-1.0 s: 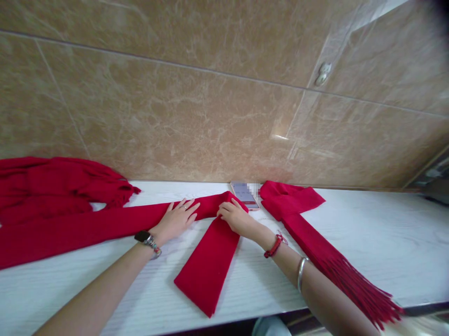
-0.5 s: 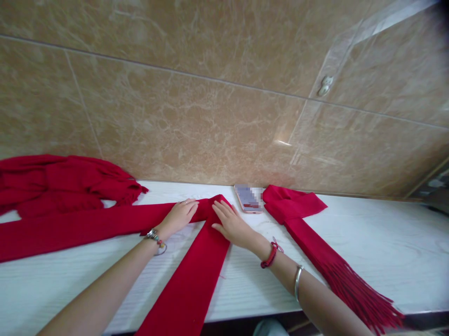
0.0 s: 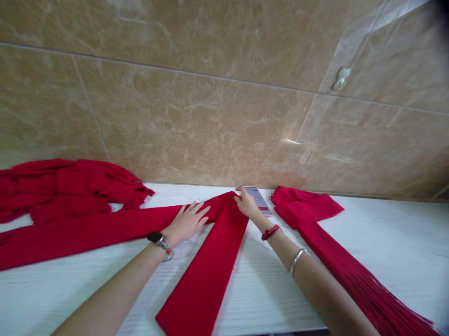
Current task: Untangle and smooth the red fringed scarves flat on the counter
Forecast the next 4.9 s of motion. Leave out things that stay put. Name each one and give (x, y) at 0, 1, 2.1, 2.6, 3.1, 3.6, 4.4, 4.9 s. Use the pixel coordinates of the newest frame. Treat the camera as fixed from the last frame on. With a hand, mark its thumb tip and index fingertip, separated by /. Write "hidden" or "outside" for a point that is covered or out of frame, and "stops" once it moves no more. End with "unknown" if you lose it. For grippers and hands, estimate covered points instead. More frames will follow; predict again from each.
red fringed scarf: (214, 209) (214, 207) (198, 212) (185, 215) (207, 241) (210, 240) (213, 236) (218, 236)
left hand: (206, 218)/(210, 208) (196, 216)/(201, 204) unknown
right hand: (235, 197)/(233, 190) (215, 233)/(213, 216) (215, 237)/(210, 224) (214, 236)/(210, 224) (226, 226)/(217, 220) (228, 228)/(224, 229) (225, 210)/(223, 210) (246, 218)/(251, 221)

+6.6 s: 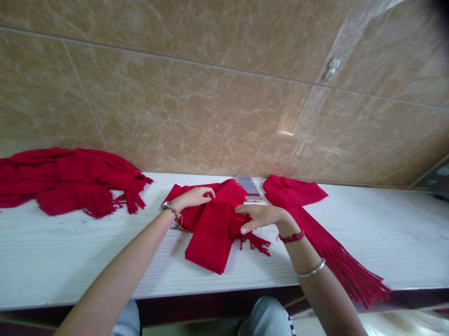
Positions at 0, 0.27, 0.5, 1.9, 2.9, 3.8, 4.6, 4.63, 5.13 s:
left hand: (210, 200)/(214, 200) (210, 200)/(213, 201) (211, 195)/(214, 195) (211, 198)/(211, 198) (228, 228)/(232, 221) (230, 223)/(230, 219) (227, 241)/(233, 232) (227, 242)/(234, 231) (226, 241)/(239, 230)
right hand: (239, 232)/(233, 221) (230, 218)/(228, 207) (231, 213)/(232, 204) (235, 227)/(231, 211) (245, 218)/(240, 213) (240, 230)/(237, 218) (242, 245)/(236, 237) (242, 250)/(236, 243) (289, 254)/(279, 261)

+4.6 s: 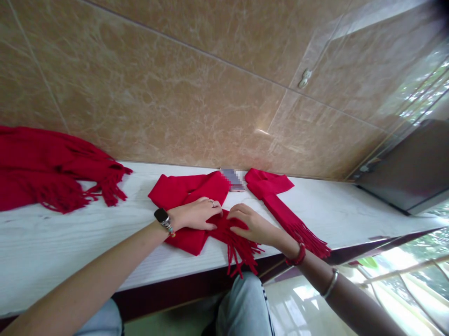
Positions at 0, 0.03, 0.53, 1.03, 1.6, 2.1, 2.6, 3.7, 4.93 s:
red fringed scarf: (198, 211) (198, 212) (198, 210) (199, 211) (195, 209) (192, 206) stops
left hand: (216, 227)/(221, 218) (216, 227)/(222, 218) (215, 227)/(226, 216) (215, 227)/(226, 216) (163, 178)/(159, 173) (154, 182)/(155, 179) (170, 182)/(170, 174) (176, 198)/(189, 185) (187, 184)/(189, 181)
right hand: (231, 228)/(225, 222) (230, 233)/(225, 227) (269, 231)/(261, 238) (261, 242)/(263, 250) (211, 180)/(214, 172) (215, 171)/(215, 167) (204, 193)/(203, 192) (191, 236)/(186, 212) (206, 178)/(209, 170)

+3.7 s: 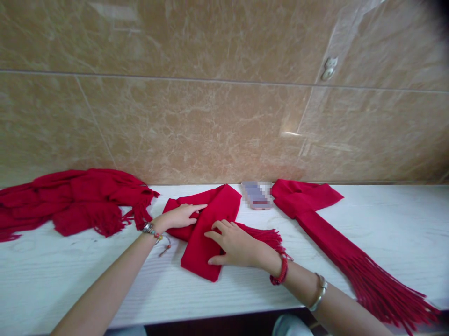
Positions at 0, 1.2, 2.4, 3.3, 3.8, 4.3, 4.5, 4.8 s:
red fringed scarf: (210, 226) (212, 226) (217, 228) (235, 234) (225, 227) (222, 228) (222, 230) (216, 234)
left hand: (196, 220)/(208, 205) (205, 205)/(208, 201) unknown
right hand: (208, 266)/(204, 237) (226, 196)/(229, 187) (231, 188)/(230, 185) (278, 250)/(270, 240) (264, 230)/(256, 229) (259, 247)/(252, 221) (246, 252)/(238, 224) (260, 262)/(244, 219)

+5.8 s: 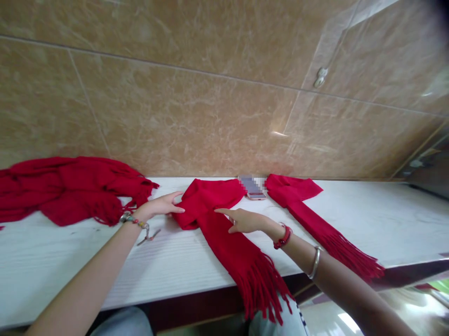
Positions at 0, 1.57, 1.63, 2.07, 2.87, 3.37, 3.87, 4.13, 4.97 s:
red fringed scarf: (210, 217) (194, 217) (194, 218) (192, 217) (193, 218) (193, 218) (194, 219) (195, 218) (191, 222)
right hand: (231, 232)/(216, 209) (209, 190)/(203, 183) (207, 194)/(202, 187) (212, 192)/(207, 182) (226, 193)/(220, 190) (226, 194)/(220, 189) (234, 196)/(224, 194) (235, 197)/(223, 192) (230, 195)/(221, 191)

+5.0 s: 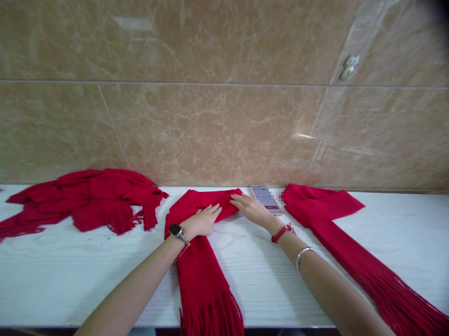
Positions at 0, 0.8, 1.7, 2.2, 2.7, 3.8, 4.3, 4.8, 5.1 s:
left hand: (208, 226)/(222, 209) (207, 207)/(209, 204) (221, 224)/(222, 212) (213, 211)/(215, 204) unknown
right hand: (239, 208)/(229, 203) (221, 200)/(223, 202) (227, 200)/(224, 201) (233, 203)/(228, 195) (230, 212)/(224, 201) (221, 220)/(208, 215) (219, 225)/(206, 221) (209, 236)/(197, 223) (207, 237)/(195, 225)

